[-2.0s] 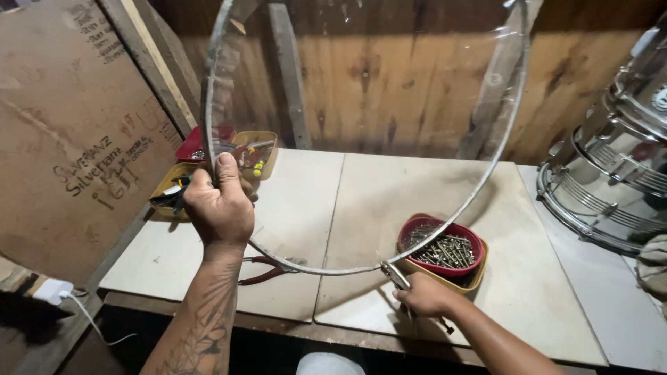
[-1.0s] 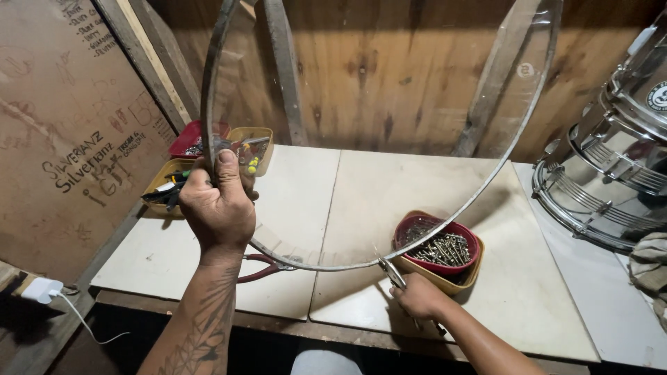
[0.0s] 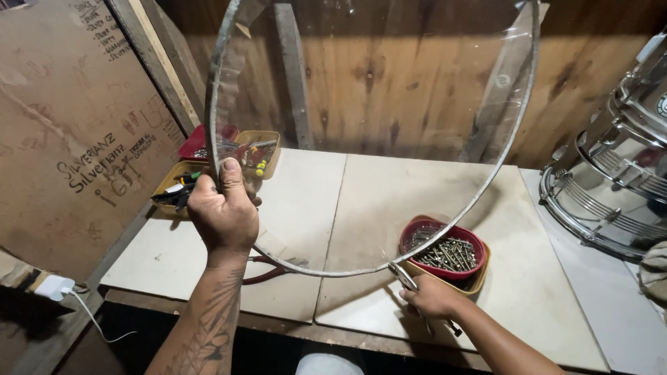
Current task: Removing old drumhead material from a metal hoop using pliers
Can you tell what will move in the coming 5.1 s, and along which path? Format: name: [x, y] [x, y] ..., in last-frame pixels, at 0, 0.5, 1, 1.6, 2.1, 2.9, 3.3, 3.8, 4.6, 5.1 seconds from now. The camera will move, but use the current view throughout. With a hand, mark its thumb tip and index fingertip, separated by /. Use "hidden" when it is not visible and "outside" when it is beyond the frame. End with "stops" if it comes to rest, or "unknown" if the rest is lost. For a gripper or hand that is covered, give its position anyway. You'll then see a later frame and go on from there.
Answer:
clear drumhead with metal hoop: [373, 110] [374, 111] [372, 112] [367, 114] [371, 113] [369, 114] [379, 113] [346, 117] [350, 117] [356, 117]
silver locking pliers: [410, 285] [412, 283] [413, 285] [418, 283] [416, 281] [421, 284] [424, 296] [423, 277] [418, 282] [416, 282]
left hand: [227, 159]/[239, 187] [230, 161]/[241, 186] [229, 158]/[238, 188] [229, 160]/[240, 185] [232, 160]/[242, 183] [235, 166]/[244, 194] [238, 167]/[251, 197] [220, 180]/[234, 204] [221, 184]/[236, 207] [221, 188]/[240, 214]
right hand: [399, 292]/[410, 305] [401, 290]/[409, 289] [402, 290]/[417, 301] [409, 291]/[423, 300] [406, 288]/[414, 290] [416, 291]/[429, 291] [423, 303]/[420, 298] [435, 291]/[425, 277] [416, 299]/[428, 306] [411, 295]/[426, 304]

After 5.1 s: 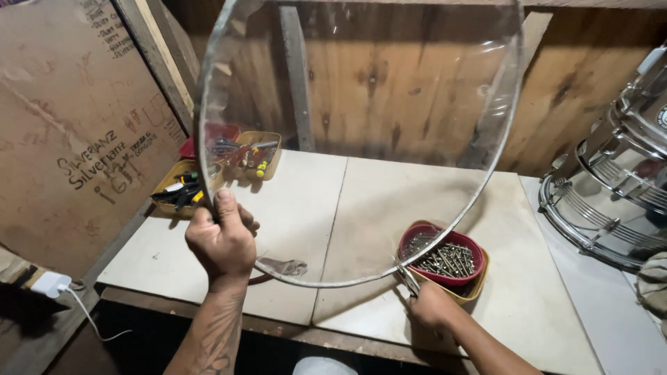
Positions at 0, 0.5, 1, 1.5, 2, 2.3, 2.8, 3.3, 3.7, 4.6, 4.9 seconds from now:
clear drumhead with metal hoop: [357, 122] [351, 123] [373, 119] [384, 116] [368, 119] [357, 121] [357, 120] [365, 120] [375, 118] stops
left hand: [221, 190]/[239, 217] [223, 180]/[237, 204] [234, 174]/[247, 203] [238, 175]/[254, 206] [231, 174]/[243, 198] [226, 172]/[240, 194] [226, 172]/[240, 191] [229, 171]/[242, 194] [232, 174]/[247, 197] [226, 180]/[243, 207] [228, 178]/[244, 207]

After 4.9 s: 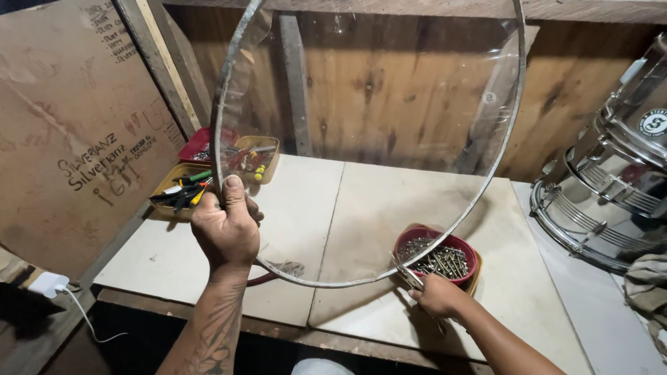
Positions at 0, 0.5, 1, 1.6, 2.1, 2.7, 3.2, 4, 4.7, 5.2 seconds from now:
clear drumhead with metal hoop: [368, 123] [370, 124] [364, 126] [376, 123] [356, 126] [350, 126] [348, 129] [351, 130] [358, 127] [363, 129]
silver locking pliers: [417, 285] [415, 286] [417, 288] [431, 304] [425, 305] [411, 299] [410, 299] [409, 300] stops
left hand: [230, 177]/[245, 206] [231, 178]/[248, 211] [230, 180]/[243, 209] [230, 183]/[250, 215] [210, 184]/[227, 212] [203, 176]/[217, 203] [210, 160]/[219, 195] [215, 164]/[227, 200] [217, 168]/[230, 197] [218, 175]/[234, 215]
right hand: [409, 292]/[422, 301] [406, 293]/[419, 303] [417, 295]/[420, 302] [441, 324]/[438, 325] [421, 329]/[427, 329] [411, 320]/[418, 319] [415, 316]/[421, 317] [411, 315]/[413, 319] [407, 319]/[416, 321] [403, 321]/[412, 325]

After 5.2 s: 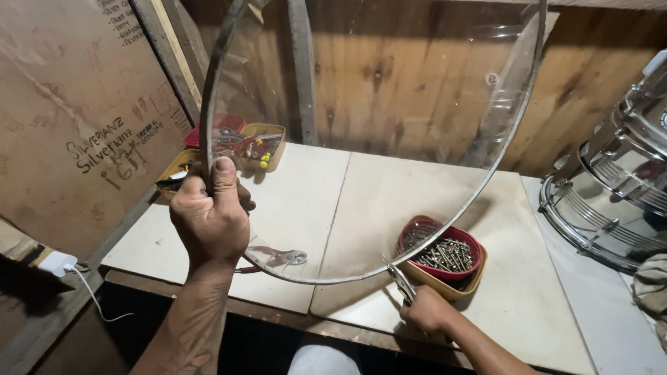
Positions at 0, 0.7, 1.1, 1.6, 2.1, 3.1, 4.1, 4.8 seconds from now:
clear drumhead with metal hoop: [370, 115] [368, 112] [364, 113] [360, 112] [355, 115] [370, 113] stops
silver locking pliers: [407, 292] [418, 286] [414, 286] [413, 285] [424, 284] stops
left hand: [222, 158]/[238, 200] [219, 156]/[236, 192] [218, 154]/[234, 186] [215, 162]/[230, 189] [214, 161]/[230, 187] [222, 158]/[238, 190] stops
right hand: [405, 311]/[414, 316] [417, 300]/[407, 260] [412, 299]/[406, 261] [410, 296]/[419, 306] [415, 292]/[428, 303] [408, 291]/[414, 291] [412, 290]/[432, 298] [411, 288]/[421, 298]

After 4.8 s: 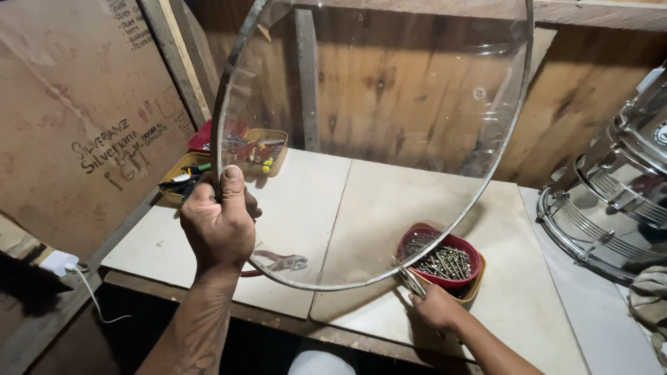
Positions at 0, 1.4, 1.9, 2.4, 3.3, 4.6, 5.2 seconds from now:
left hand: [230, 167]/[243, 197] [226, 169]/[240, 203] [217, 166]/[232, 202] [218, 168]/[235, 203] [218, 170]/[230, 200] [222, 170]/[236, 200] [215, 174]/[231, 207]
right hand: [410, 295]/[420, 306] [429, 307]/[425, 306] [424, 307]/[418, 305] [419, 309]/[408, 274] [414, 310]/[401, 265] [409, 308]/[416, 314] [411, 307]/[412, 311]

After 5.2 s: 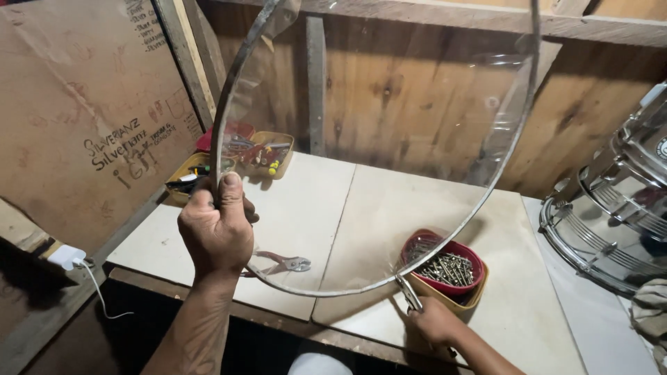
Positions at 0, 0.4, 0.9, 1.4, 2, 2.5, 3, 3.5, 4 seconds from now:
clear drumhead with metal hoop: [375, 128] [376, 128] [388, 126] [368, 133] [379, 130] [389, 128] [358, 137] [341, 134] [349, 131]
silver locking pliers: [413, 299] [422, 296] [420, 295] [421, 298] [419, 298] [417, 299] [417, 298] [421, 299] [427, 308]
left hand: [229, 174]/[243, 206] [231, 170]/[242, 202] [236, 171]/[247, 200] [225, 170]/[238, 201] [225, 169]/[237, 198] [236, 163]/[244, 198] [236, 196]/[243, 187] [216, 199]/[231, 194] [222, 194]/[240, 209]
right hand: [413, 314]/[414, 318] [416, 306]/[426, 313] [417, 307]/[426, 313] [415, 310]/[426, 317] [411, 309]/[412, 287] [413, 309]/[421, 316] [412, 310]/[422, 318] [418, 306]/[429, 313] [427, 325]/[427, 321]

